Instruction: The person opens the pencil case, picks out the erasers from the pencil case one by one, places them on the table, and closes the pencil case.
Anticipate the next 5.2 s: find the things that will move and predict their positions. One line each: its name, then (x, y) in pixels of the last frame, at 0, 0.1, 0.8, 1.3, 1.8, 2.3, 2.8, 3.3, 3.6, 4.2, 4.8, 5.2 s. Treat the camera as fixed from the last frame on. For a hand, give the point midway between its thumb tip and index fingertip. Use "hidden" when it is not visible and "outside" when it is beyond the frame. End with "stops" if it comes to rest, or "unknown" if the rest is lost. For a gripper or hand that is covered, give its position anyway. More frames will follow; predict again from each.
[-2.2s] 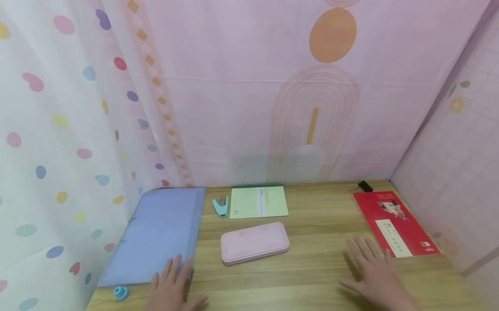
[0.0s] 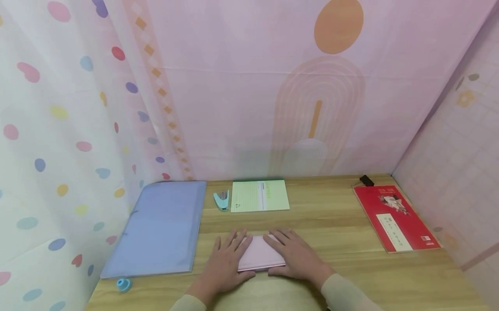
pink pencil case: (260, 252) (260, 252) (261, 252) (262, 253) (263, 263) (265, 262) (265, 251) stops
left hand: (243, 252) (243, 252) (243, 251) (242, 252) (228, 262) stops
right hand: (255, 251) (255, 251) (255, 252) (255, 253) (269, 262) (274, 242) (269, 224) (266, 221) (268, 222) (277, 249) (274, 250) (283, 242)

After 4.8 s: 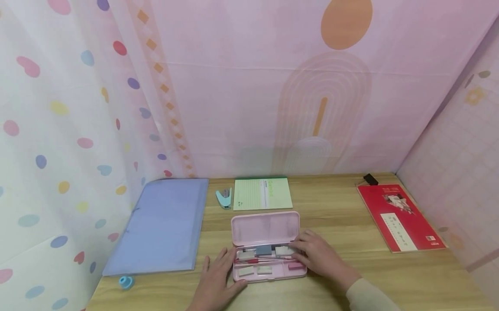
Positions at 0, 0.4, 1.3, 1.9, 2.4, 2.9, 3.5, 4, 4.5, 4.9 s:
long white eraser: (285, 251) (294, 245) (324, 227) stops
blue eraser: (264, 251) (264, 251) (264, 251) (264, 251) (264, 251) (264, 250) (263, 252) (262, 254) (264, 253) (283, 242)
right hand: (277, 249) (286, 241) (314, 226) (313, 226) (296, 230) (256, 251) (254, 251) (253, 251) (255, 249) (273, 240)

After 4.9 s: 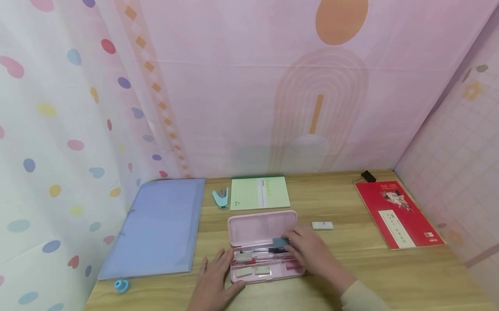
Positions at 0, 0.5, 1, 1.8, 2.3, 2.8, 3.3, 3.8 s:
blue eraser: (281, 243) (332, 221) (345, 218) stops
pink eraser: (294, 265) (294, 265) (294, 265) (294, 265) (294, 265) (294, 265) (294, 265) (300, 257)
right hand: (271, 240) (320, 221) (334, 219) (332, 219) (316, 221) (276, 262) (278, 266) (286, 257)

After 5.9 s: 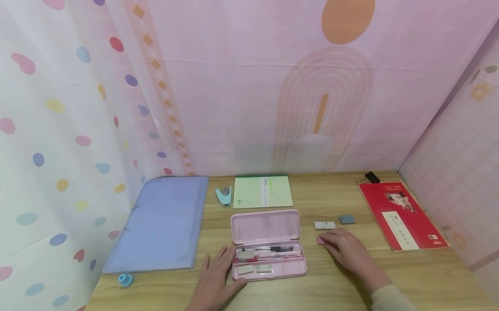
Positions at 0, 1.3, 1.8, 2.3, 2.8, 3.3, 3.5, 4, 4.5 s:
light grey eraser: (246, 254) (245, 254) (245, 252) (273, 245) (338, 236) (349, 231) (348, 234) stops
right hand: (308, 240) (237, 254) (239, 252) (259, 245) (329, 236) (340, 232) (339, 234) (334, 236) (333, 236)

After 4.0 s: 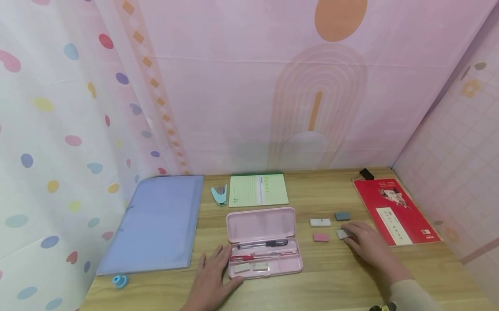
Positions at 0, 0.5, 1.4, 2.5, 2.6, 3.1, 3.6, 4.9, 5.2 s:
small greenish-white eraser: (260, 265) (260, 265) (260, 265) (260, 266) (260, 266) (260, 270) (260, 269) (331, 252) (331, 252)
right hand: (329, 233) (329, 233) (263, 259) (252, 269) (252, 269) (251, 272) (249, 267) (315, 252) (315, 252)

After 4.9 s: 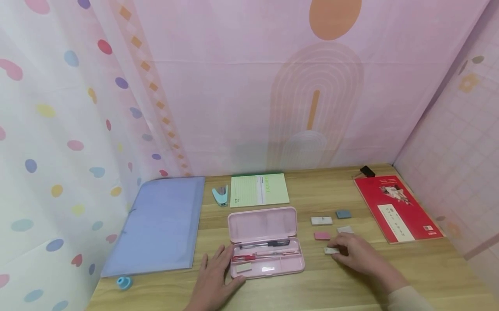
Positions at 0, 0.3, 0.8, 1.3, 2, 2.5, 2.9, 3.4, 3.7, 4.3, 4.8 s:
small cream-white eraser: (244, 268) (244, 268) (244, 268) (244, 268) (244, 270) (244, 270) (247, 270) (293, 238) (321, 218) (323, 204) (322, 205)
right hand: (317, 250) (316, 250) (282, 254) (235, 267) (236, 271) (237, 272) (239, 267) (283, 237) (310, 218) (312, 204) (307, 202)

